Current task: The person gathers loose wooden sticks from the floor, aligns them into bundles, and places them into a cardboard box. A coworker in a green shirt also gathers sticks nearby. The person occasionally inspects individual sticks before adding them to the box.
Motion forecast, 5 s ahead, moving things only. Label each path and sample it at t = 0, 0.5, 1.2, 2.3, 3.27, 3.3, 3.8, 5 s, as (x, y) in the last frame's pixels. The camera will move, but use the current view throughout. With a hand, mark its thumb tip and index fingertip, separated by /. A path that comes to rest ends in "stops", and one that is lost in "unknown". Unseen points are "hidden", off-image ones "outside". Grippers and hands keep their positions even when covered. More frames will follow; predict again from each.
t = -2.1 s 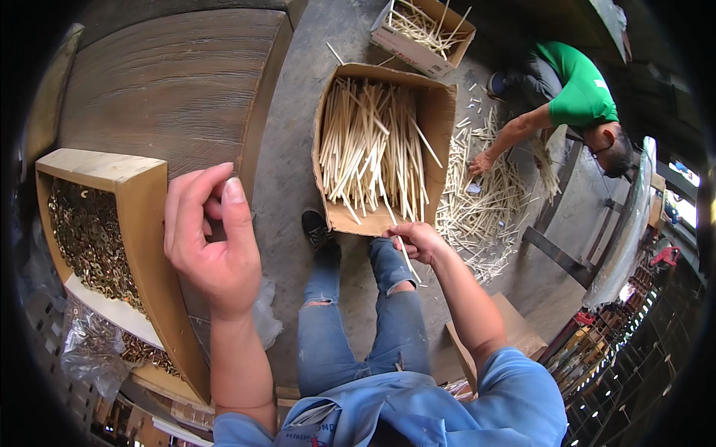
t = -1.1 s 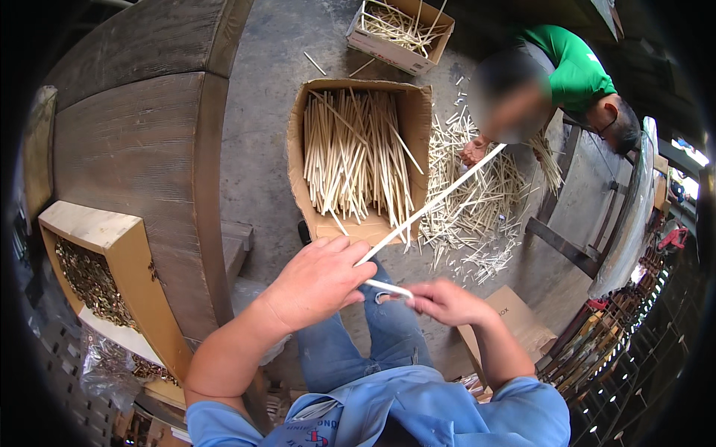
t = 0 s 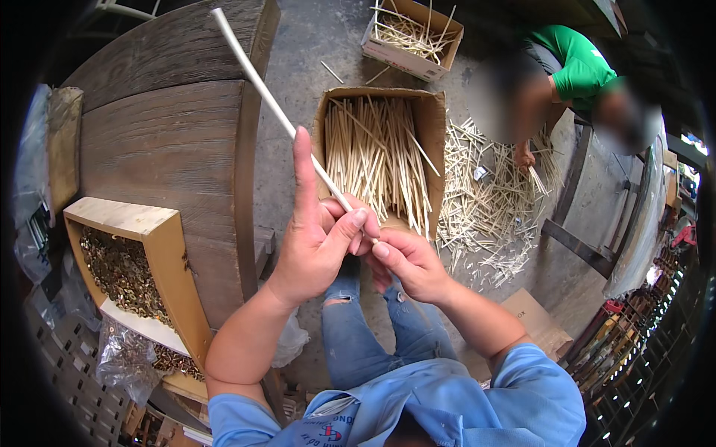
long pale wooden stick: (296, 139) (295, 168) (273, 222) (368, 147) (323, 149) (319, 147) (326, 160) hidden
splintered pale stick piece: hidden (418, 308) (415, 312) hidden (513, 39) (494, 16) hidden hidden
left hand: (360, 211)/(299, 137) (341, 205)/(259, 147) (379, 221)/(382, 222) (369, 227)/(378, 241) (356, 224)/(359, 233) (356, 224)/(361, 232) (363, 212)/(377, 203) (377, 292)/(358, 280)
right hand: (380, 248)/(358, 250) (408, 235)/(363, 259) (385, 222)/(377, 235) (378, 293)/(382, 284) (524, 60)/(526, 41) (512, 38)/(516, 17) (387, 158)/(369, 167) (358, 223)/(366, 222)

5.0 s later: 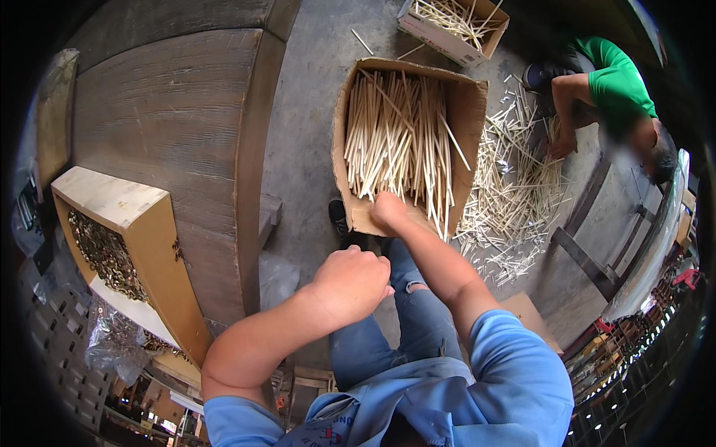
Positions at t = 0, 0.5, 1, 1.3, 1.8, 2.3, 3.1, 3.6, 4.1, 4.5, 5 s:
long pale cracked wooden stick: hidden (358, 220) (423, 170) (405, 181) (404, 187) (401, 175) (327, 133) (375, 136) (399, 191) (374, 131) outside
left hand: (387, 295)/(367, 280) (388, 287)/(370, 275) (399, 228)/(387, 245) (409, 232)/(413, 238) (409, 239)/(403, 246) (413, 240)/(416, 243) (383, 208)/(390, 221) (397, 229)/(389, 216) (408, 257)/(401, 248) (385, 208)/(388, 181) (371, 188)/(366, 161)
right hand: (368, 209)/(376, 207) (373, 252)/(374, 262) (405, 315)/(393, 326) (411, 319)/(394, 334) (422, 299)/(383, 309) (404, 279)/(381, 295) (396, 246)/(390, 224) (391, 257)/(389, 242) (373, 290)/(383, 280) (388, 233)/(388, 215) (480, 4)/outside

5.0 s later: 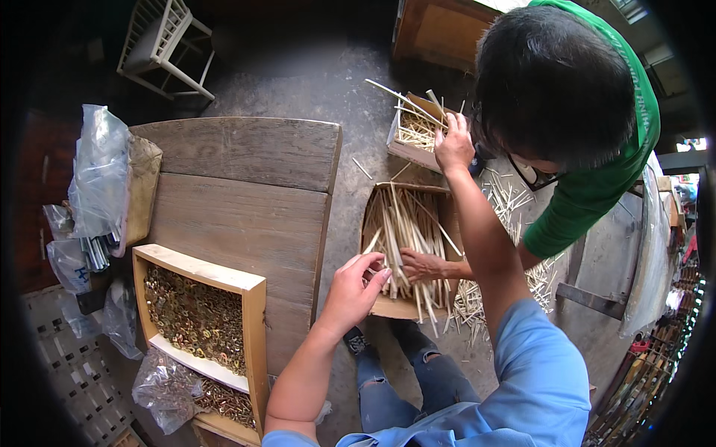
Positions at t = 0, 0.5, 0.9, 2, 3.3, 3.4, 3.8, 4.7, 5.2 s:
left hand: (379, 273)/(374, 260) (373, 275)/(367, 261) (385, 323)/(382, 328) (460, 403)/(455, 401) (490, 373)/(487, 372) (488, 378)/(484, 377) (517, 378)/(512, 377) (492, 339)/(487, 342) (456, 379)/(450, 381)
right hand: (430, 137)/(440, 121) (395, 361)/(391, 352) outside (493, 421)/(488, 420) (529, 378)/(525, 379) (532, 374)/(528, 374) (534, 367)/(531, 372) (497, 403)/(494, 404) (505, 347)/(505, 348)

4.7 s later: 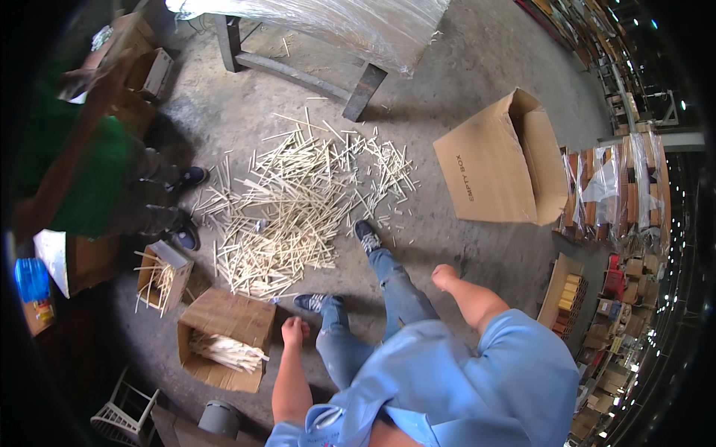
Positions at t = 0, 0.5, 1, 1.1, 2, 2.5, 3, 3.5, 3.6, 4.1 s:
few short pale sticks: hidden hidden (420, 164) (419, 155) (365, 193) (364, 210) (348, 212) (350, 213) (349, 212) hidden
left hand: (302, 312)/(305, 313) (384, 297)/(387, 300) (376, 290)/(381, 294) (375, 291)/(380, 295) (374, 283)/(380, 283) (373, 280)/(378, 279) (372, 278)/(378, 277) (364, 275)/(370, 272) (360, 276)/(366, 273) (358, 275)/(364, 272)
right hand: (434, 275)/(433, 277) (406, 186)/(409, 184) (417, 176)/(420, 174) (418, 164)/(421, 162) (362, 197)/(365, 194) (367, 214)/(371, 213) (356, 216)/(353, 206) (353, 214)/(353, 211) (349, 215)/(349, 212) (297, 175)/(295, 166)

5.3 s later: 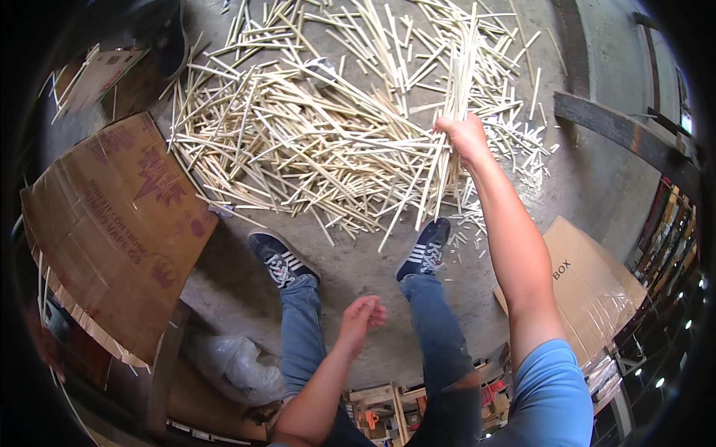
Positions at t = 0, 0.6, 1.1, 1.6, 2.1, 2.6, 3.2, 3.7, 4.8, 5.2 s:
bundle of pale wooden sticks: (453, 129) (396, 234) (395, 265) (403, 286) (390, 307) (376, 291) (379, 283) (375, 281) (379, 273) (380, 268)
left hand: (370, 300)/(378, 299) (393, 223)/(383, 208) (379, 230)/(391, 225) (400, 266)/(384, 253) (403, 312)/(395, 308) (395, 284)/(394, 297) (393, 269)/(382, 268) (382, 264)/(378, 269) (378, 285)/(380, 286) (348, 313)/(351, 311)
right hand: (433, 122)/(434, 119) (386, 240)/(379, 227) (381, 266)/(368, 247) (391, 286)/(383, 278) (375, 298)/(370, 301) (367, 268)/(363, 277) (369, 261)/(364, 266) (364, 259)/(364, 261) (361, 250)/(359, 255) (376, 247)/(372, 248)

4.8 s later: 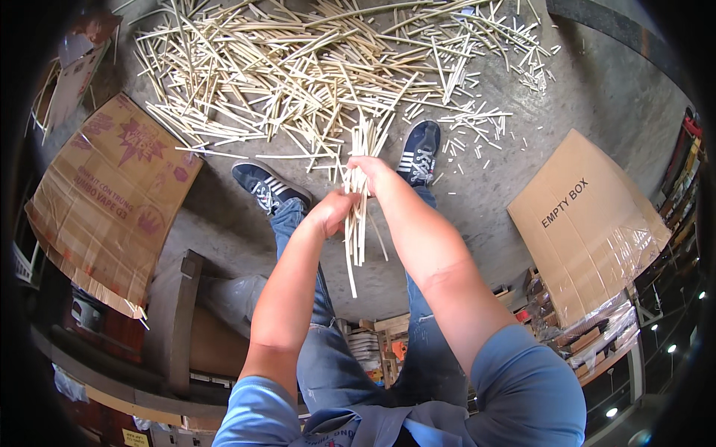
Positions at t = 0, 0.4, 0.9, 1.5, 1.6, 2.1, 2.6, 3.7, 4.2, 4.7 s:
bundle of pale wooden sticks: (359, 184) (360, 179) (378, 202) (343, 155) (330, 167) (356, 177) (399, 235) (425, 202) (536, 226) (363, 337)
bent pale wooden stick: hidden (328, 195) (238, 222) (275, 227) (278, 219) (249, 185) hidden hidden hidden hidden
left hand: (356, 196)/(361, 198) (321, 229)/(327, 226) (234, 258)/(253, 247) (258, 257)/(277, 250) (264, 248)/(281, 241) (241, 216)/(243, 209) (28, 240)/(30, 224) (192, 265)/(246, 213) (203, 292)/(272, 216) (381, 294)/(387, 255)
right hand: (338, 163)/(338, 169) (352, 158)/(349, 159) (362, 185)/(359, 187) (326, 180)/(321, 170) (332, 190)/(328, 184) (335, 173)/(328, 162) (384, 221)/(381, 219) (382, 256)/(387, 168) (449, 361)/(446, 318) (367, 378)/(351, 369)

